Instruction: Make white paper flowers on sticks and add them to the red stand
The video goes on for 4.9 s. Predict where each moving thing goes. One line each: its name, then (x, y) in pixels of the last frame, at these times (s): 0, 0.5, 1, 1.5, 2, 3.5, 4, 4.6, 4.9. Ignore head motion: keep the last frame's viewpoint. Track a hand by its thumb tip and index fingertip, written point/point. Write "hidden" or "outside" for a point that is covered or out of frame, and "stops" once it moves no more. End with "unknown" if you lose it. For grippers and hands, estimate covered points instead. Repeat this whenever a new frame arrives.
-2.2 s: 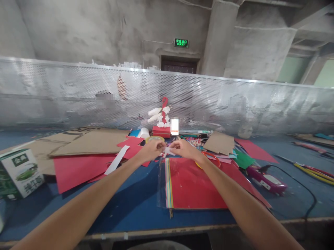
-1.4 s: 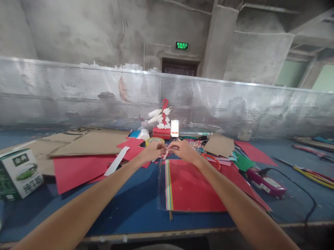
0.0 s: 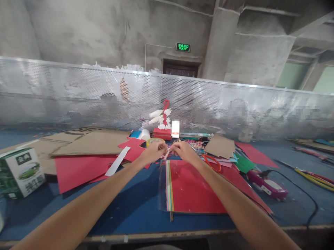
right hand: (171, 148)/(171, 154) (171, 145)/(173, 151) (171, 145)/(172, 149) (174, 140)/(178, 152) (171, 147)/(170, 148) (171, 145)/(174, 156) (172, 144)/(173, 152) (170, 147)/(170, 148) (170, 147)/(170, 149)

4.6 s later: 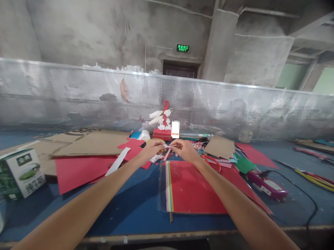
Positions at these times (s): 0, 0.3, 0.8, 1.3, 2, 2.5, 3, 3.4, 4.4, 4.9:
long white paper strip: (118, 161) (118, 161) (118, 161) (118, 161) (118, 161) (117, 163) (129, 156) (167, 153) (173, 126) (169, 131)
small folded white paper petal: (168, 147) (168, 147) (166, 150) (159, 156) (160, 157) hidden hidden hidden hidden hidden
left hand: (167, 147)/(165, 150) (168, 147)/(163, 151) (167, 150)/(163, 153) (156, 154)/(156, 154) (158, 156)/(158, 156) (135, 148)/(134, 144) (136, 146)/(136, 141) (167, 144)/(163, 145) (173, 135)/(170, 132) (169, 138)/(169, 138)
right hand: (170, 147)/(170, 149) (170, 147)/(170, 149) (170, 149)/(171, 158) (170, 148)/(173, 156) (169, 149)/(172, 156) (170, 150)/(172, 156) (171, 149)/(172, 156) (164, 150)/(162, 152) (171, 134)/(171, 138) (170, 137)/(170, 143)

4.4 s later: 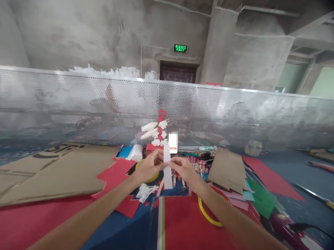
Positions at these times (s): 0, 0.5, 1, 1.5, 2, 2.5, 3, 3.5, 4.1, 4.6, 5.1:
long white paper strip: (168, 167) (165, 171) (163, 167) (171, 172) (171, 177) (170, 176) (170, 177) (170, 179) (166, 173) stops
left hand: (169, 164)/(166, 159) (165, 168)/(165, 167) (166, 170)/(163, 170) (169, 172)/(167, 173) (169, 173)/(165, 177) (167, 171)/(164, 176) (167, 175)/(164, 178) (168, 175)/(167, 178) (166, 172)/(163, 176) (167, 172)/(164, 175) (167, 171)/(163, 173)
right hand: (167, 163)/(167, 167) (166, 168)/(166, 173) (166, 170)/(167, 173) (170, 168)/(170, 169) (170, 169)/(169, 170) (169, 171)/(171, 171) (168, 170)/(170, 171) (168, 172)/(170, 172) (167, 172)/(168, 173) stops

